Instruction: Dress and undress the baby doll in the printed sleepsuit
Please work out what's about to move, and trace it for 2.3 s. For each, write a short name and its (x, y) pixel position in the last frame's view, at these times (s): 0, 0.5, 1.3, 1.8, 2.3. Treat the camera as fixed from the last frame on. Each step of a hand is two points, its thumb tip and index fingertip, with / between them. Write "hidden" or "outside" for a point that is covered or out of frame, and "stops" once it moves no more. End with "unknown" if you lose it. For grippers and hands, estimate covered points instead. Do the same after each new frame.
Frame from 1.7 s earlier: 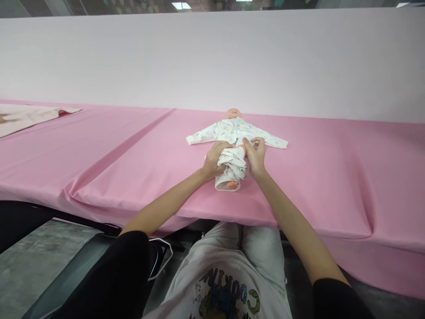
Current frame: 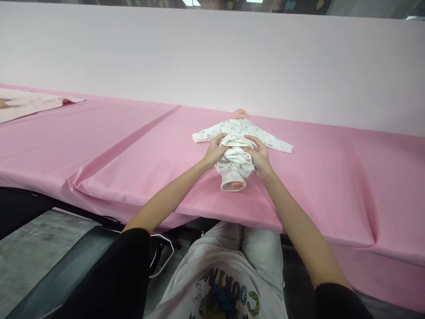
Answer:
white printed baby pants: (234, 163) (238, 163) (245, 167) stops
left hand: (233, 146)/(233, 140) (235, 148)/(238, 140) (241, 165)/(245, 146) (240, 163)/(243, 144) (243, 160)/(245, 149)
right hand: (241, 146)/(243, 137) (248, 149)/(252, 140) (254, 157)/(262, 140) (247, 163)/(244, 143) (251, 168)/(241, 147)

